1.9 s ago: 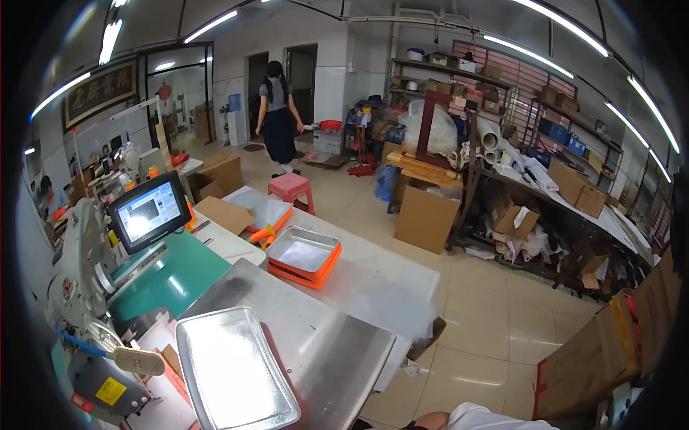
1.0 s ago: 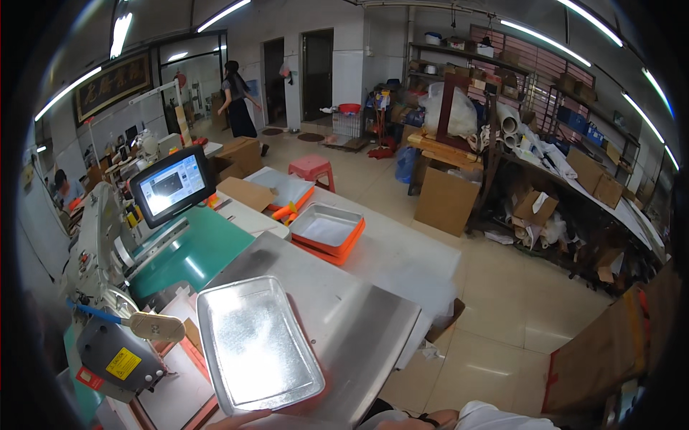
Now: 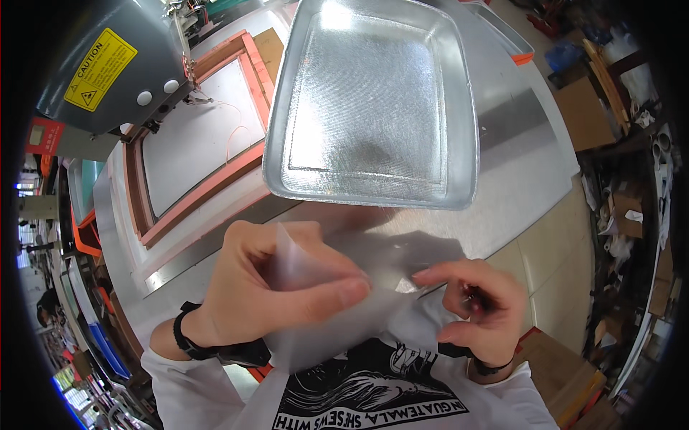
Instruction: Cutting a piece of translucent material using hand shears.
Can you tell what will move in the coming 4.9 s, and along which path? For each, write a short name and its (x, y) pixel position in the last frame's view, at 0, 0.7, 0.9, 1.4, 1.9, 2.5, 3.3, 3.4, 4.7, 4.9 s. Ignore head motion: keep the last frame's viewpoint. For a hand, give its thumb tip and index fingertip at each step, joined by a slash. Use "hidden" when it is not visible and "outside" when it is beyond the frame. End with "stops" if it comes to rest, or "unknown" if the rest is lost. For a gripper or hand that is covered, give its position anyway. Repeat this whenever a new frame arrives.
translucent plastic sheet: (334, 301) (335, 311) (335, 303) (335, 309) (335, 322) (330, 324) (338, 344) (337, 342) (342, 343) (343, 350)
red-handled thread snips: (472, 301) (449, 296) (427, 310) (422, 312) (420, 325) (417, 328) (421, 330) (420, 330) (420, 333) (415, 339)
left hand: (350, 293)/(351, 282) (353, 308)/(369, 293) (354, 319)/(362, 304) (354, 324)/(368, 304) (356, 336)/(368, 316) (355, 348)/(366, 326) (352, 359)/(363, 324) (352, 358)/(361, 325) (361, 354)/(374, 324) (362, 359)/(377, 331)
right hand: (433, 318)/(432, 271) (424, 325)/(429, 261) (415, 341)/(414, 277) (419, 349)/(414, 281) (417, 362)/(413, 290) (417, 367)/(412, 296) (421, 373)/(414, 294) (421, 372)/(413, 296) (416, 368)/(409, 302) (408, 374)/(403, 306)

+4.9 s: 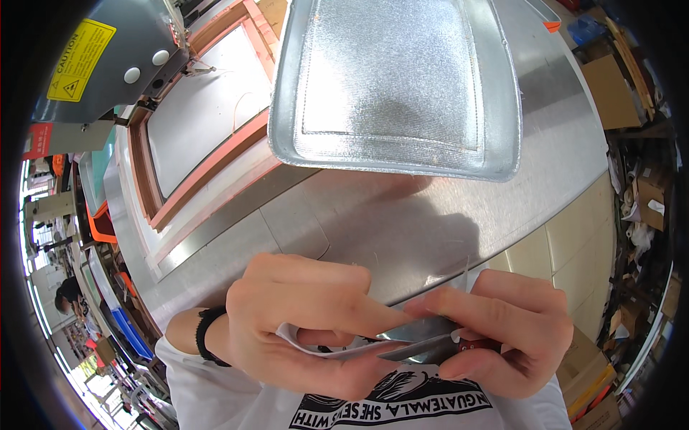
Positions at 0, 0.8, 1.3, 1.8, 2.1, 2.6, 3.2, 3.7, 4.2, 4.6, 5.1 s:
translucent plastic sheet: (361, 348) (356, 348) (353, 350) (365, 350) (357, 353) (350, 348) (345, 334) (342, 336) (342, 338) (347, 336) (353, 331)
red-handled thread snips: (446, 339) (433, 343) (431, 345) (441, 336) (440, 345) (445, 347) (442, 343) (439, 349) (439, 351) (440, 346) (442, 335)
left hand: (383, 358)/(402, 327) (381, 364)/(403, 327) (384, 362)/(399, 334) (390, 355)/(401, 328) (384, 358)/(372, 348) (386, 360)/(387, 342) (386, 367)/(369, 340) (385, 363)/(389, 339) (385, 362)/(392, 340) (387, 360)/(388, 339) (396, 354)/(396, 334)
right hand: (435, 382)/(433, 296) (417, 387)/(426, 293) (414, 380)/(425, 298) (443, 377)/(431, 297) (437, 390)/(430, 306) (444, 393)/(437, 308) (440, 385)/(437, 301) (422, 395)/(433, 305) (421, 392)/(430, 305) (422, 385)/(433, 304) (447, 367)/(435, 303)

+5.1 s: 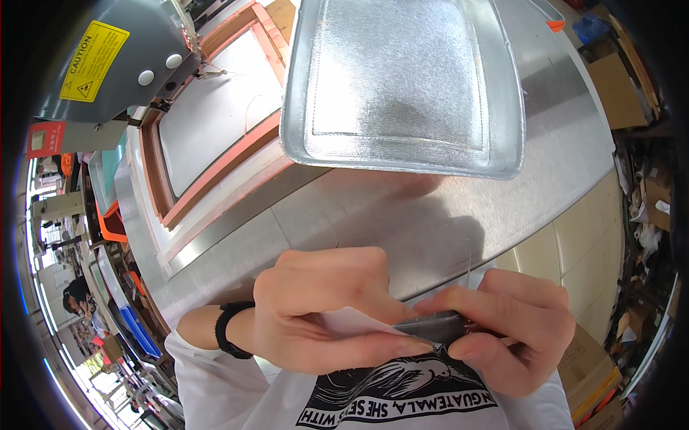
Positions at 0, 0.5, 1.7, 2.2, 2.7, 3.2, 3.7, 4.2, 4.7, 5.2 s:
translucent plastic sheet: (364, 324) (388, 371) (360, 341) (361, 336) (369, 336) (367, 332) (362, 335) (365, 328) (362, 332) (374, 324)
red-handled thread snips: (450, 328) (454, 345) (442, 339) (438, 340) (447, 324) (442, 326) (437, 323) (442, 314) (438, 324) (459, 304)
left hand: (405, 347)/(405, 326) (385, 389)/(376, 358) (392, 347)/(406, 324) (393, 352)/(409, 322) (402, 347)/(411, 324) (396, 341)/(408, 317) (395, 338)/(405, 318) (396, 340)/(395, 316) (394, 336)/(403, 320) (396, 336)/(412, 316)
right hand: (454, 358)/(444, 297) (476, 393)/(453, 310) (424, 384)/(442, 291) (421, 380)/(439, 294) (456, 359)/(437, 293) (445, 369)/(438, 289) (432, 364)/(438, 289) (447, 354)/(438, 286) (436, 364)/(438, 286) (476, 335)/(451, 276)

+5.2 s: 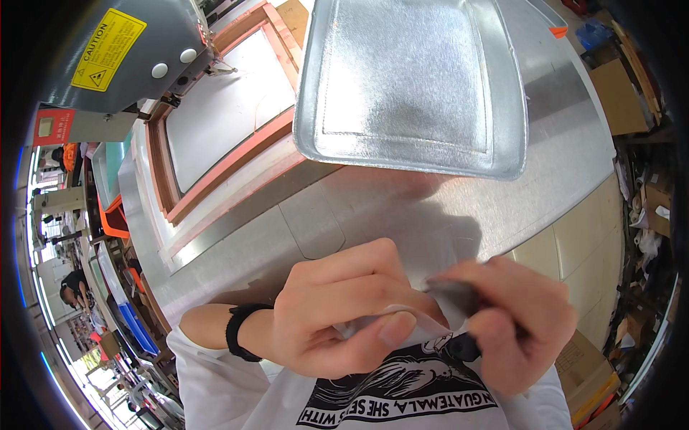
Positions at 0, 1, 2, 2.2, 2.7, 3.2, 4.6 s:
translucent plastic sheet: (382, 317) (411, 323) (440, 317) (413, 323) (421, 341) (414, 349) (405, 349)
red-handled thread snips: (465, 297) (550, 287) (525, 313) (514, 306) (491, 324) (488, 328) (475, 337)
left hand: (404, 328)/(419, 310) (388, 306)/(435, 277) (402, 325)/(415, 303) (410, 336)/(429, 316) (414, 341)/(422, 322) (410, 347)/(424, 329) (410, 365)/(419, 325)
right hand: (482, 324)/(456, 271) (511, 310)/(513, 270) (499, 326)/(490, 292) (500, 352)/(492, 285) (484, 380)/(483, 286) (482, 379)/(484, 298) (466, 375)/(474, 309)

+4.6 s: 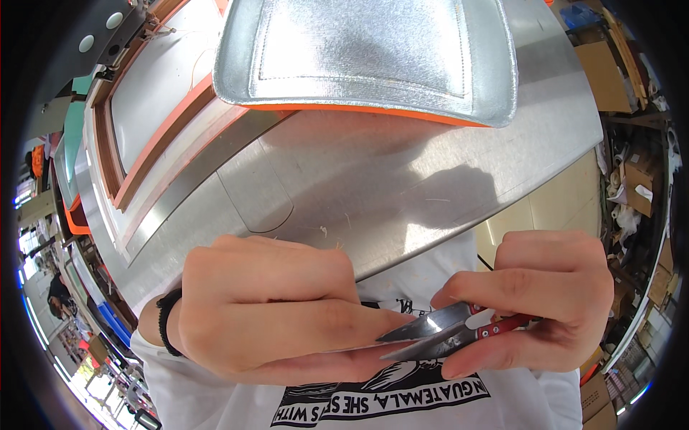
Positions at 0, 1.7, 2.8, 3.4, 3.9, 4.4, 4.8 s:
translucent plastic sheet: (371, 346) (364, 345) (367, 347) (358, 342) (368, 336) (382, 321) (358, 344)
red-handled thread snips: (461, 328) (461, 333) (473, 332) (454, 329) (537, 292) (515, 288) (504, 314)
left hand: (380, 365)/(387, 316) (380, 368)/(385, 315) (383, 369)/(393, 319) (381, 353)/(390, 312) (386, 336)/(411, 306) (362, 341)/(401, 312) (363, 347)/(416, 318)
right hand: (452, 376)/(459, 292) (448, 385)/(455, 292) (455, 380)/(463, 290) (434, 377)/(452, 290) (535, 358)/(512, 254) (507, 344)/(489, 254) (497, 358)/(496, 282)

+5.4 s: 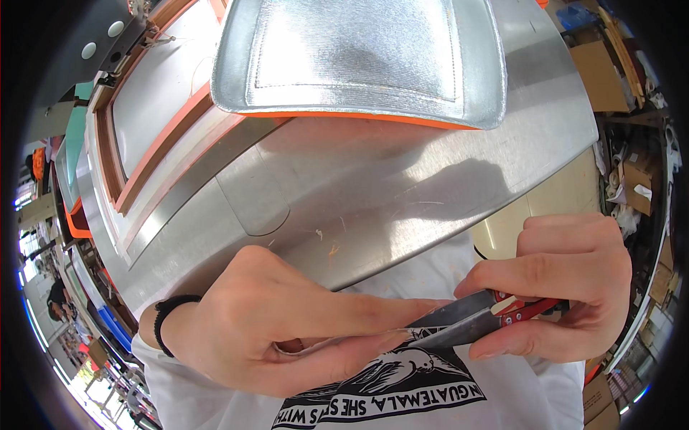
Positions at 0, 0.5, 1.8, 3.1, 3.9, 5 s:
translucent plastic sheet: (350, 339) (348, 331) (344, 338) (345, 344) (374, 331) (373, 303)
red-handled thread snips: (490, 315) (486, 304) (471, 312) (471, 320) (633, 199) (567, 250)
left hand: (357, 338)/(406, 307) (368, 335)/(408, 301) (353, 343)/(393, 309) (359, 345)/(403, 313) (382, 343)/(416, 319) (363, 334)/(394, 278)
right hand: (477, 351)/(481, 282) (476, 342)/(482, 275) (461, 352)/(468, 279) (463, 361)/(466, 278) (523, 215)/(525, 195) (575, 312)/(516, 202)

